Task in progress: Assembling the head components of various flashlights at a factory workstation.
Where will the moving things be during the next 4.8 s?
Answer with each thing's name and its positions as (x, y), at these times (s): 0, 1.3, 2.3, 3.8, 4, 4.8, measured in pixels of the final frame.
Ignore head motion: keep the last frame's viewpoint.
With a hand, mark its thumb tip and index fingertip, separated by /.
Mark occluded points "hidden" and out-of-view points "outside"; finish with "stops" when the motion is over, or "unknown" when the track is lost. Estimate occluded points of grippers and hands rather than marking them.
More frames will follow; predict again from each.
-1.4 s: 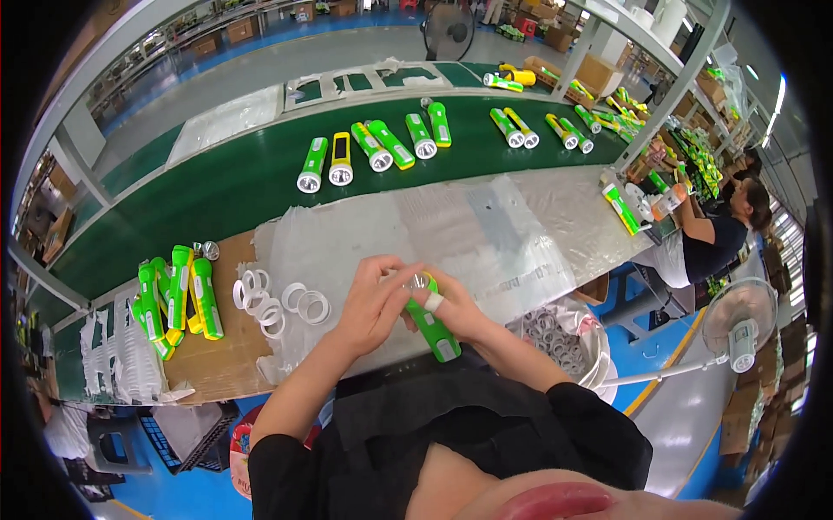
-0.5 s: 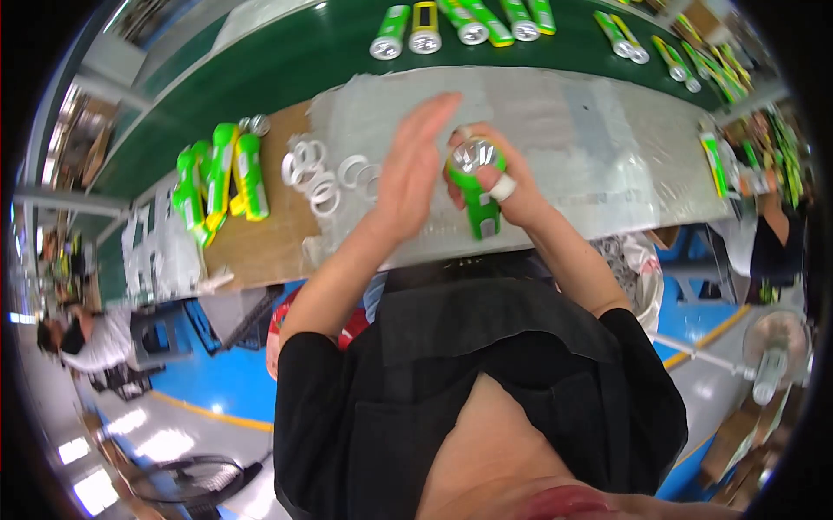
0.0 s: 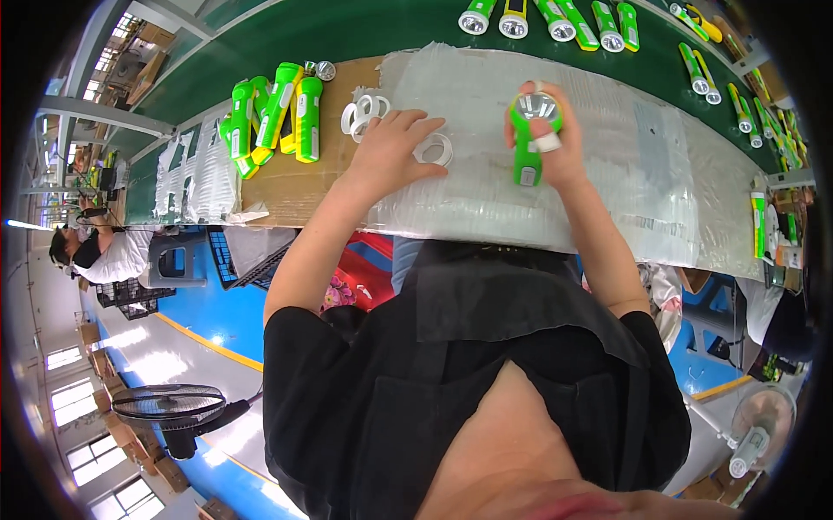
green and yellow flashlight: (531, 139) (537, 141) (555, 149) (479, 8) outside (489, 10)
green and yellow flashlight: (627, 26) (627, 26) (627, 26) (627, 26) (645, 34) (707, 160)
green and yellow flashlight: (578, 22) (578, 22) (578, 22) (578, 22) (578, 22) (630, 42)
white plastic ring: hidden (527, 91) (574, 103) outside outside (481, 17)
left hand: (438, 170)/(438, 118) (516, 126)/(525, 95) (574, 138)/(572, 101) outside outside (612, 63)/(635, 57)
right hand: (539, 112)/(524, 84) (522, 118)/(519, 88) (566, 120)/(595, 106) (598, 41)/(600, 38) (641, 29)/(659, 33) (722, 128)/(706, 126)

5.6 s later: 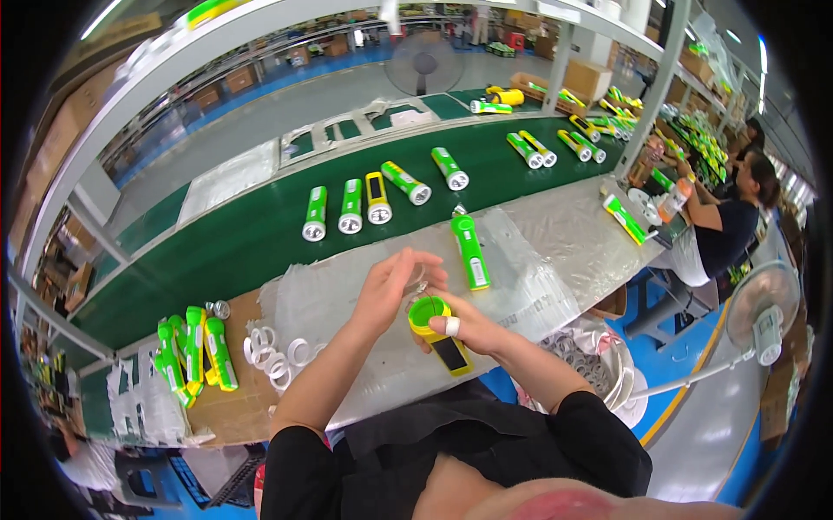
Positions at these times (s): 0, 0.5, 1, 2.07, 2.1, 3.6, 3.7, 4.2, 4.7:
green and yellow flashlight: (441, 338) (402, 376) (463, 357) (404, 366) (397, 359) (395, 318) stops
white plastic ring: (320, 354) (320, 354) (320, 354) (320, 354) (320, 354) (391, 286) (393, 287) (393, 283) (396, 275)
left hand: (416, 255)/(439, 259) (374, 341)/(396, 332) (431, 324)/(426, 297) (376, 345)/(377, 315) (369, 342)/(362, 308) (403, 314)/(387, 281) (409, 312)/(390, 283) (413, 302)/(393, 278) (414, 297)/(396, 275)
right hand: (428, 320)/(412, 309) (380, 355)/(372, 338) (461, 318)/(445, 308) (382, 339)/(368, 327) (379, 334)/(365, 321) (410, 292)/(393, 264) (416, 292)/(395, 271) (400, 292)/(413, 262) (401, 284)/(420, 256)

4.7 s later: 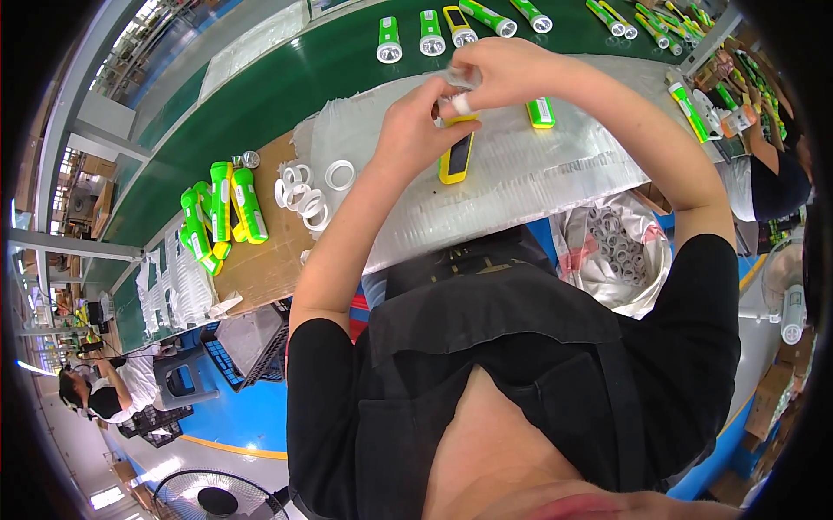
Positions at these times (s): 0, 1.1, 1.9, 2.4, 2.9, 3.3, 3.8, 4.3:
green and yellow flashlight: (457, 143) (331, 59) (365, 61) stops
white plastic ring: (457, 94) (322, 72) (361, 83) stops
stack of clear plastic lenses: hidden hidden outside outside (320, 1) outside (325, 57) (370, 76)
left hand: (475, 123)/(456, 96) (339, 71)/(318, 61) (306, 19)/(290, 12) (323, 12)/(317, 1) (323, 10)/(325, 4) (320, 8)/(315, 2) (324, 74)/(328, 55) (372, 109)/(375, 75)
right hand: (461, 106)/(483, 82) (380, 68)/(384, 54) outside outside outside outside (390, 49)/(382, 32) (441, 141)/(435, 109)

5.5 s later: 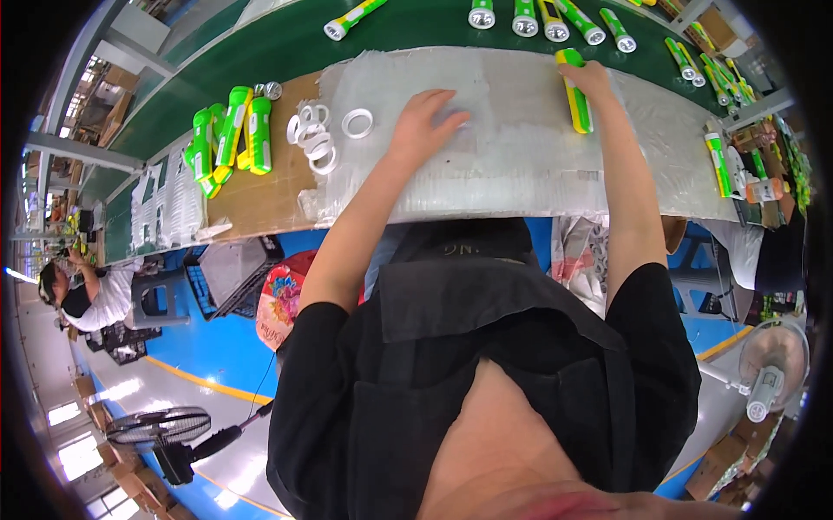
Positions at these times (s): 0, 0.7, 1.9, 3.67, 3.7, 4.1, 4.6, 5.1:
green and yellow flashlight: (575, 91) (437, 183) (476, 168) (415, 132) (418, 132) (426, 135) (435, 139) (438, 136)
white plastic ring: (357, 123) (357, 123) (357, 123) (394, 88) (397, 89) (431, 91) (441, 94) (448, 97)
left hand: (461, 116)/(452, 93) (425, 136)/(433, 109) (452, 135)/(465, 104) (401, 119)/(400, 91) (402, 120)/(402, 91) (440, 127)/(429, 89) (456, 121)/(437, 92) (461, 123)/(444, 93)
right hand: (555, 65)/(569, 66) (429, 166)/(427, 137) (472, 139)/(456, 127) (412, 101)/(401, 79) (415, 97)/(410, 71) (451, 106)/(430, 75) (457, 106)/(447, 78) (466, 114)/(454, 84)

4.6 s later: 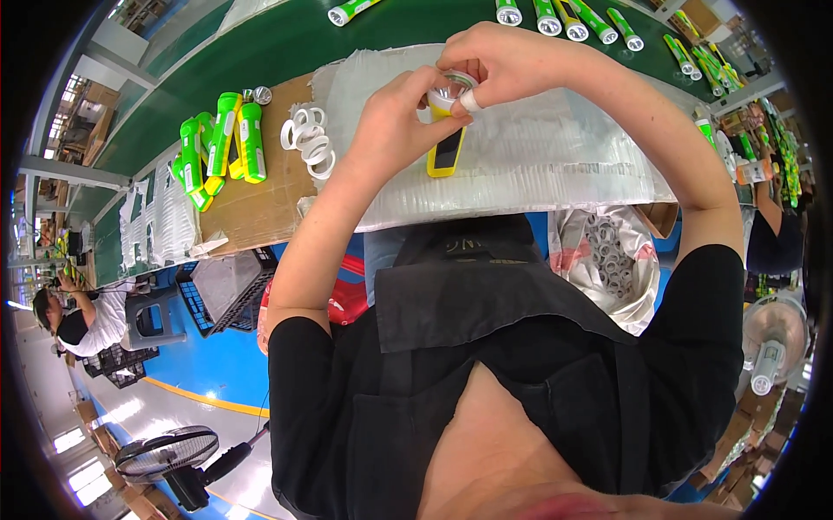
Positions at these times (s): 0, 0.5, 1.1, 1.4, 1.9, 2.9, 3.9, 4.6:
green and yellow flashlight: (448, 136) (452, 134) (451, 138) (451, 135) (449, 138) (433, 38) (511, 12) (511, 12)
green and yellow flashlight: (223, 134) (223, 134) (223, 134) (223, 134) (223, 134) (223, 134) (485, 182) (465, 213)
white plastic ring: (453, 91) (461, 93) (459, 96) (462, 90) (452, 96) (473, 19) (506, 18) (506, 18)
left hand: (467, 118)/(448, 88) (473, 120)/(456, 90) (465, 115)/(448, 87) (470, 115)/(452, 85) (462, 118)/(451, 91) (351, 76)/(324, 44) (428, 98)/(439, 85) (441, 142)/(479, 150)
right hand: (468, 103)/(456, 75) (479, 111)/(465, 80) (456, 104)/(468, 75) (452, 102)/(470, 76) (445, 111)/(466, 80) (468, 10)/(474, 8) (492, 154)/(457, 138) (463, 163)/(441, 150)

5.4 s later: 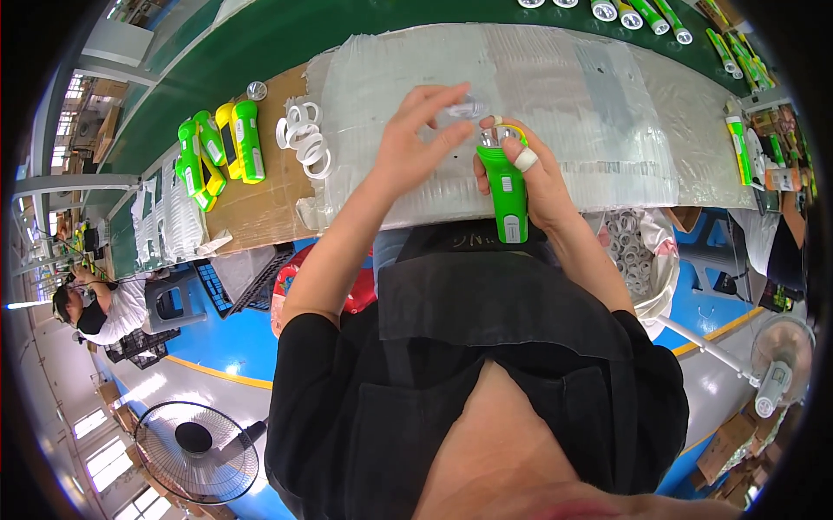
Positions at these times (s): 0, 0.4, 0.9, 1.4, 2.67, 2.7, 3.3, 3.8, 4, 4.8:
green and yellow flashlight: (506, 185) (468, 205) (415, 130) (416, 124) (436, 134) (439, 132) (446, 129) (465, 126) (502, 124) outside
white plastic ring: hidden hidden (315, 149) (406, 149) (451, 83) (454, 82) (459, 69) (519, 79) (559, 93) outside
left hand: (468, 130)/(468, 92) (438, 159)/(460, 132) (326, 147)/(310, 131) (397, 149)/(389, 140) (462, 124)/(436, 91) (464, 123)/(436, 90) (466, 109)/(443, 78) (450, 211)/(429, 59) (463, 161)/(474, 87) (264, 140)/(245, 117)
right hand: (507, 133)/(480, 124) (446, 159)/(429, 150) (402, 90)/(383, 80) (407, 91)/(391, 73) (463, 108)/(442, 79) (464, 108)/(446, 78) (448, 94)/(467, 60) (490, 118)/(477, 62) (492, 73)/(480, 50) (429, 4)/outside

